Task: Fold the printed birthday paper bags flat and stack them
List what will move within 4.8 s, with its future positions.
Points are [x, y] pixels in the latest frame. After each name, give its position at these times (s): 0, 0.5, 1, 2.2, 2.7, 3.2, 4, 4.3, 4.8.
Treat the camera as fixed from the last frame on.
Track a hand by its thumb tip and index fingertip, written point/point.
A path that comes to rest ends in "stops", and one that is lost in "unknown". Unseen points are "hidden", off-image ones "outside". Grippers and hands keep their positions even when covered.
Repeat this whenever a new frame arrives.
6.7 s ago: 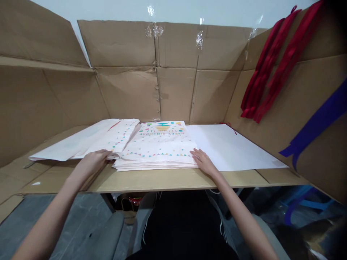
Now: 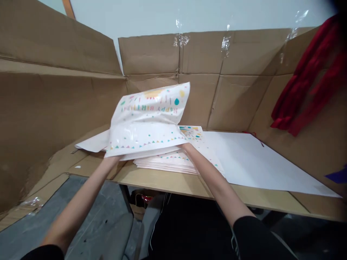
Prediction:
printed birthday bag: [149, 121] [142, 141] [145, 140] [151, 139] stops
plain white paper sheet: [255, 160] [255, 160] [255, 160] [255, 160] [250, 157] [246, 155] [223, 155] [228, 157] [221, 156]
left hand: [131, 146]/[136, 140] [145, 150]/[148, 150] [164, 152]/[171, 150] [181, 140]/[188, 139] [185, 145]/[191, 142] [186, 145]/[190, 142] [183, 135]/[188, 128] [183, 135]/[189, 130] [187, 141]/[189, 134]

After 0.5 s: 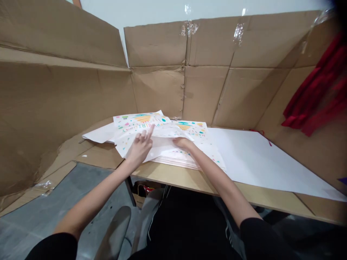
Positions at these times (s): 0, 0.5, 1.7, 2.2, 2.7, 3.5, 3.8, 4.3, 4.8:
printed birthday bag: [145, 134] [148, 134] [154, 132] stops
plain white paper sheet: [260, 159] [260, 159] [260, 159] [255, 155] [251, 153] [227, 151] [232, 154] [224, 153] [221, 150]
left hand: [147, 143]/[150, 144] [166, 146]/[174, 145] [184, 135]/[191, 134] [188, 140]/[194, 137] [189, 141]/[193, 137] [187, 130]/[192, 123] [187, 130]/[192, 125] [190, 136]/[192, 130] [191, 141]/[188, 140]
right hand: [172, 139]/[169, 135] [207, 148]/[199, 143] [238, 181]/[232, 172] [243, 172]/[240, 173] [262, 156]/[266, 166] [191, 137]/[190, 137] [192, 136]/[192, 134] [211, 149]/[203, 148] [255, 177]/[243, 164]

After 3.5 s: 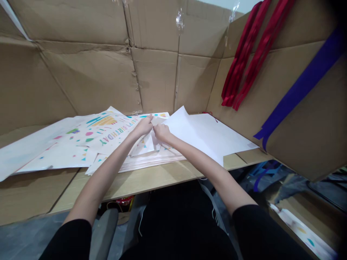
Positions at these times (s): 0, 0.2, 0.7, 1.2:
left hand: [149, 125]/[154, 116] [150, 125]/[155, 118] [155, 131]/[156, 123] [158, 136]/[154, 135]
right hand: [157, 132]/[155, 132] [157, 130]/[157, 128] [177, 138]/[170, 139] [213, 152]/[204, 144]

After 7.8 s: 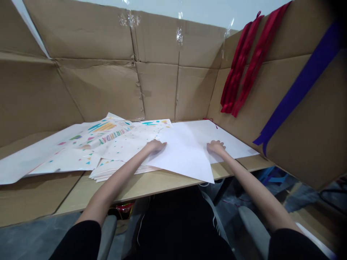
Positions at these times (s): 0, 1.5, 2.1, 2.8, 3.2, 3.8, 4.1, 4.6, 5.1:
printed birthday bag: [113, 139] [128, 144] [133, 144] [141, 145] [146, 146] [155, 144] [155, 144] [163, 147] [168, 143]
plain white paper sheet: [183, 149] [198, 150] [186, 149] [188, 163] [201, 156] [203, 163] [205, 164] hidden hidden
left hand: [167, 142]/[158, 145] [192, 139]/[184, 142] [193, 133]/[184, 138] unknown
right hand: [208, 145]/[211, 145] [210, 149]/[206, 142] [191, 144]/[190, 139] [199, 153]/[196, 148] [203, 151]/[199, 146] [203, 147]/[200, 144] [201, 143]/[199, 142] unknown

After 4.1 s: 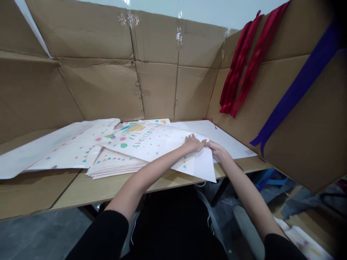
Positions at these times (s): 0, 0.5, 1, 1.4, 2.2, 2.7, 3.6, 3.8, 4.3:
printed birthday bag: [152, 144] [160, 146] [164, 143] [160, 143] [152, 144] stops
left hand: [207, 139]/[197, 140] [220, 147]/[210, 146] [178, 154]/[192, 152] [157, 152]/[167, 146] [156, 155]/[161, 151] [155, 155]/[160, 153] [113, 162]/[109, 150] stops

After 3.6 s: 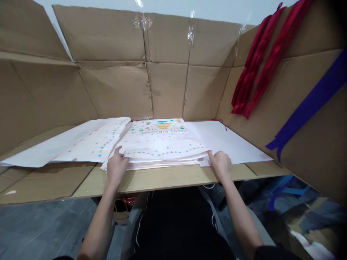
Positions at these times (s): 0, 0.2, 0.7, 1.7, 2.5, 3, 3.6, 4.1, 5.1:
printed birthday bag: [162, 141] [162, 141] [161, 141] [161, 140] [160, 141] [160, 141] [156, 143] stops
left hand: [125, 158]/[121, 147] [124, 158]/[120, 146] [123, 159]/[120, 148] [123, 161]/[121, 149] [120, 159]/[120, 150] [122, 155]/[128, 153] [134, 157]/[133, 151] [133, 157]/[131, 151] [110, 135]/[106, 135]
right hand: [209, 151]/[213, 158] [206, 153]/[204, 157] [205, 153]/[204, 146] [204, 153]/[204, 145] [202, 156]/[197, 146] [197, 147]/[193, 145] [189, 153]/[188, 147] [187, 154]/[187, 148] [198, 154]/[195, 153]

